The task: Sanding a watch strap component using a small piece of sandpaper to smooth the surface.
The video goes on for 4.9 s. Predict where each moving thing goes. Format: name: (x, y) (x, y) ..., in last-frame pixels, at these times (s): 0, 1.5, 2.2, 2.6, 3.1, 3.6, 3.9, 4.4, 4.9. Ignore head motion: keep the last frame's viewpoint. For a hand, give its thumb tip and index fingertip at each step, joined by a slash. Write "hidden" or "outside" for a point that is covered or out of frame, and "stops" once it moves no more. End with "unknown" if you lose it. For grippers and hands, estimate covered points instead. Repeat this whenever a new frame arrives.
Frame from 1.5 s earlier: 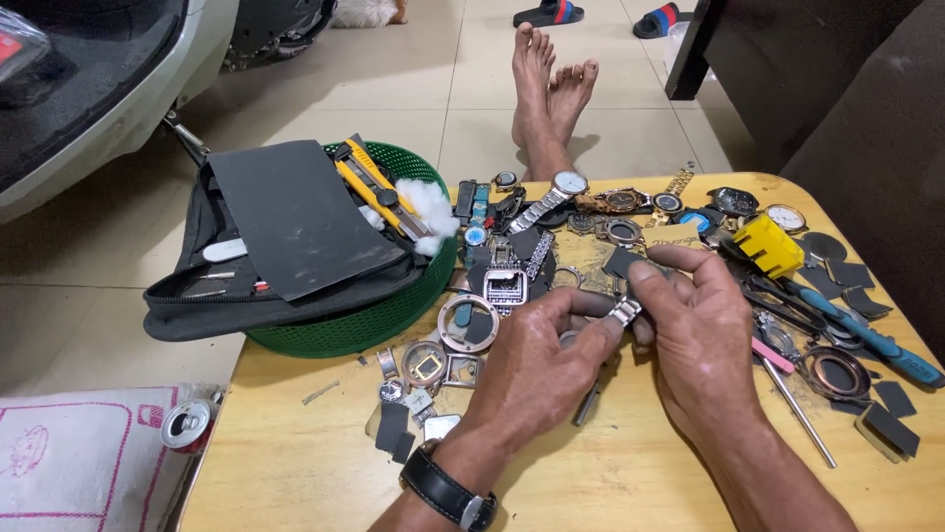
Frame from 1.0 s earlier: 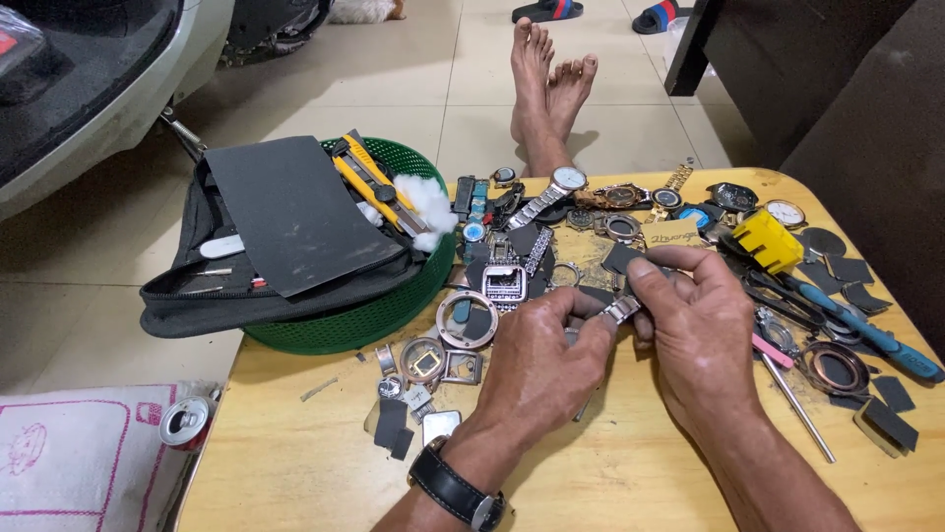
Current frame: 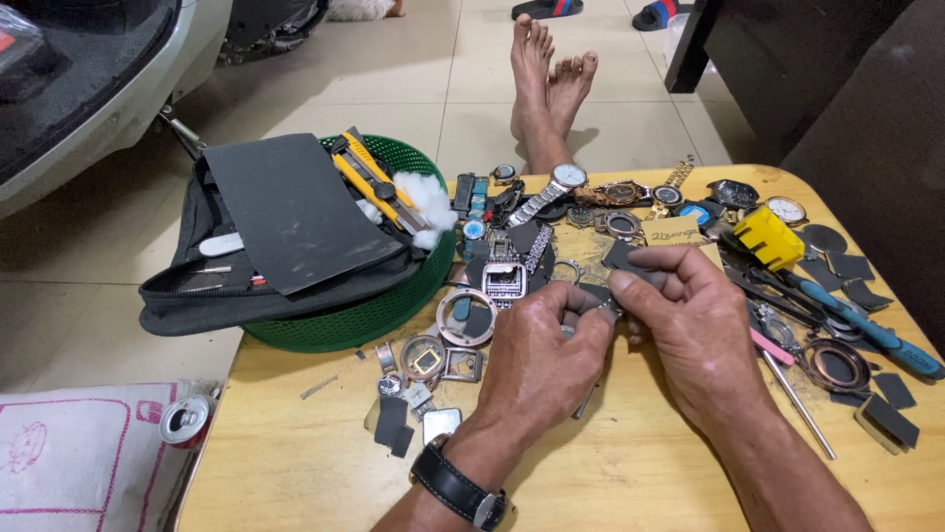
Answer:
silver metal link watch: (608, 309) (604, 307) (606, 301) (614, 303) (608, 304) (609, 302) (593, 306) (574, 289) (570, 280)
small dark sandpaper piece: (638, 281) (636, 282) (635, 287) (634, 283) (633, 279) (633, 275) (606, 288) (588, 310) (586, 312)
left hand: (594, 320)/(606, 324) (589, 318)/(605, 318) (585, 313)/(601, 310) (589, 313)/(604, 313) (593, 315)/(605, 318) (599, 315)/(609, 323) (587, 312)/(595, 304) (570, 297)/(580, 293) (554, 291)/(564, 282)
right hand: (617, 276)/(633, 256) (609, 284)/(620, 252) (621, 281)/(630, 250) (628, 270)/(635, 256) (608, 270)/(625, 254) (656, 247)/(664, 240) (633, 280)/(606, 290) (588, 287)/(594, 281) (584, 288)/(594, 282)

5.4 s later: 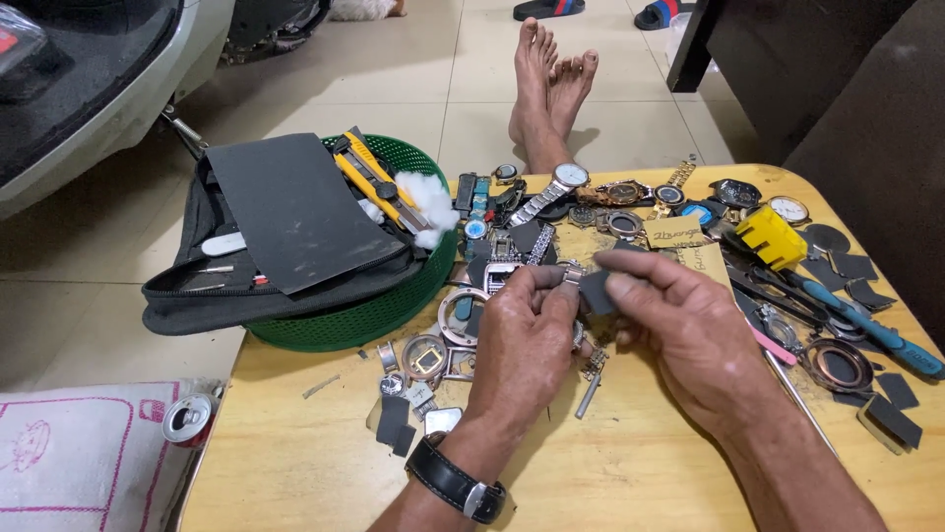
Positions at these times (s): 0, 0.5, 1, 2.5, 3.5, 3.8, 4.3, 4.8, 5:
silver metal link watch: (573, 279) (587, 293) (590, 296) (591, 301) (591, 295) stops
left hand: (563, 291)/(571, 280) (570, 302)/(592, 288) (574, 311)/(594, 288) (584, 317)/(608, 301) (581, 305)/(603, 283) (580, 304)/(602, 282) (586, 305)/(605, 282) (589, 304)/(612, 284) (590, 302)/(616, 283)
right hand: (612, 280)/(603, 254) (616, 269)/(632, 263) (617, 272)/(638, 268) (624, 280)/(630, 256) (617, 275)/(627, 262) (625, 269)/(639, 264) (619, 270)/(638, 266) (620, 289)/(633, 289) (624, 282)/(639, 285)

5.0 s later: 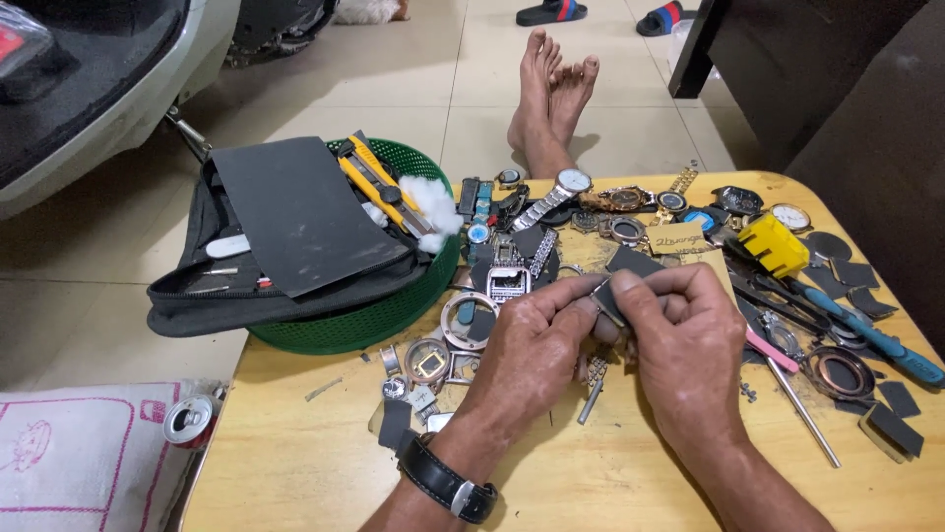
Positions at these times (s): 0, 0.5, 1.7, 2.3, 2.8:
left hand: (590, 307)/(616, 288) (589, 309)/(611, 291) (588, 315)/(609, 310) (592, 313)/(609, 318) (596, 316)/(613, 318)
right hand: (624, 287)/(639, 290) (624, 287)/(640, 286) (611, 299)/(615, 280) (619, 290)/(624, 275) (620, 289)/(629, 279)

